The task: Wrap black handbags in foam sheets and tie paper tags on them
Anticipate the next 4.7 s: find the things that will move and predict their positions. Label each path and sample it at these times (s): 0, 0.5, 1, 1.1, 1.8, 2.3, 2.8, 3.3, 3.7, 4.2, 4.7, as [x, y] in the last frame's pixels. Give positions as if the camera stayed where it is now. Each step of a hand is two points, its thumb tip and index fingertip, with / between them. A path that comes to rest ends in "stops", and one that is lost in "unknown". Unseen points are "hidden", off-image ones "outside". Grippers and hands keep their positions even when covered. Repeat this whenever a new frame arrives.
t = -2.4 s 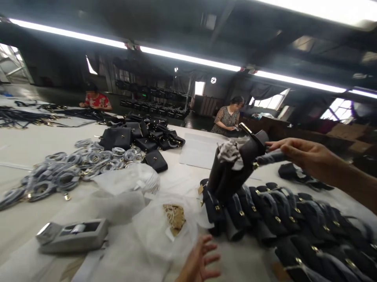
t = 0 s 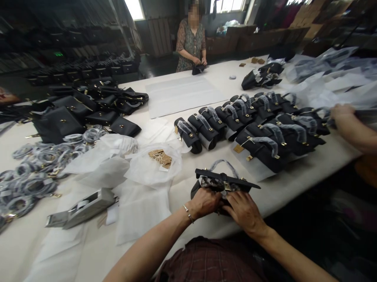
black handbag with gold clasp: [223, 192] [211, 218] [212, 212] [213, 207] [212, 205] [209, 201] [207, 205] [206, 200] [206, 195] [206, 198] [206, 199]
white foam sheet: [143, 217] [143, 217] [143, 217] [143, 217] [143, 217] [143, 217] [145, 221] [221, 219] [219, 213] [211, 209] [211, 209]
left hand: [221, 201]/[218, 198] [213, 202]/[207, 202] [213, 199]/[206, 197] [213, 197]/[206, 199] [208, 194]/[205, 194] [200, 192]/[201, 190] [137, 215]/[139, 209] [213, 199]/[215, 197] [214, 198]/[213, 196] [208, 213]/[208, 211] [211, 213]/[206, 211]
right hand: [225, 203]/[224, 198] [216, 200]/[220, 204] [215, 194]/[218, 201] [214, 193]/[213, 192] [209, 194]/[209, 190] [211, 196]/[208, 195] [205, 192]/[210, 195] unknown

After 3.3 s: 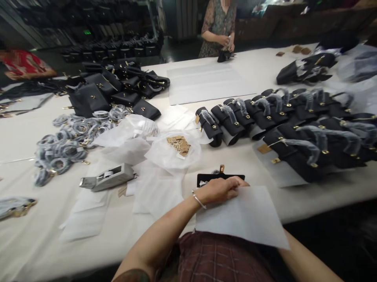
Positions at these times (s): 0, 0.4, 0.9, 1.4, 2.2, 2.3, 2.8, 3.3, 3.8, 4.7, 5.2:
black handbag with gold clasp: [222, 194] [223, 189] [223, 192] [223, 193] [223, 194] [223, 194] [223, 194] [223, 193] [225, 199] [227, 203] [227, 201]
white foam sheet: [242, 215] [235, 209] [227, 203] [227, 203] [229, 207] [229, 207] [228, 207] [233, 205] [232, 206] [229, 213] [228, 213]
left hand: [234, 195]/[236, 193] [231, 193]/[230, 191] [225, 207]/[224, 205] [226, 207]/[222, 204] [224, 210]/[220, 209] [223, 211]/[221, 210] [223, 209]/[220, 210] [228, 213]/[226, 210] [229, 231]/[230, 207] [232, 231]/[225, 210] [217, 202]/[219, 197]

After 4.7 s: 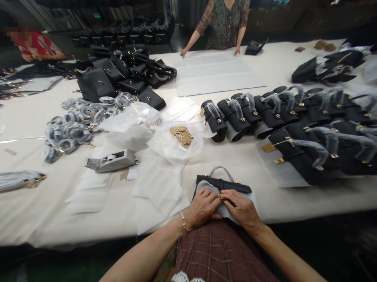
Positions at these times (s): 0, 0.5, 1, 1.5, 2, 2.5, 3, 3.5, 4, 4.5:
left hand: [225, 222]/[220, 202] [214, 194]/[216, 189] [213, 194]/[211, 181] [220, 211]/[219, 199] [221, 218]/[222, 202] [220, 215]/[218, 202] [221, 216]/[226, 201] [222, 217]/[225, 202] [214, 201]/[214, 189] [205, 181]/[202, 170]
right hand: [226, 199]/[221, 198] [231, 193]/[231, 188] [231, 182]/[230, 182] [227, 197]/[224, 195] [228, 201]/[223, 198] [228, 204]/[219, 200] [226, 197]/[220, 197] [226, 194]/[225, 199] [235, 192]/[233, 188] [252, 182]/[248, 181]

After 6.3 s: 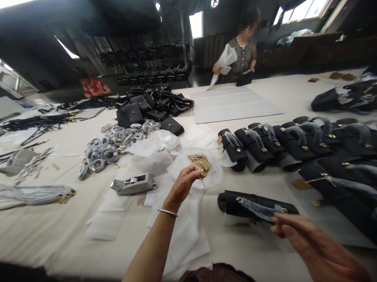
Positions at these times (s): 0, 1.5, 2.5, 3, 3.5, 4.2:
brown paper tag with string: [199, 168] [227, 220] [256, 221] [253, 236] [241, 210] [237, 203]
left hand: [202, 173]/[200, 176] [228, 212]/[228, 213] [247, 195]/[255, 199] [242, 187]/[237, 188] [233, 200]/[232, 197] [232, 201]/[229, 202]
right hand: [286, 228]/[280, 217] [258, 226]/[251, 224] [251, 204]/[245, 201] [253, 214]/[250, 213] [249, 209]/[247, 210] [242, 210]/[239, 209]

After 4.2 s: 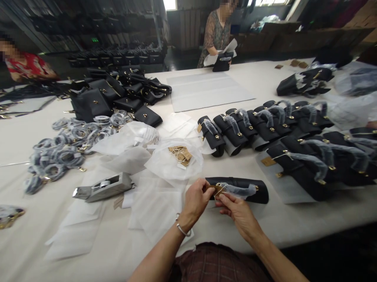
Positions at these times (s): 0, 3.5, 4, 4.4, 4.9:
gray tape dispenser: [105, 188] [39, 216] [34, 223] [39, 219] [39, 219]
stack of small foam sheets: [75, 229] [75, 229] [75, 229] [94, 219] [95, 215]
left hand: [211, 188]/[209, 190] [56, 199]/[34, 202] [66, 201]/[41, 201] [108, 196]/[96, 191] [189, 224]/[184, 200]

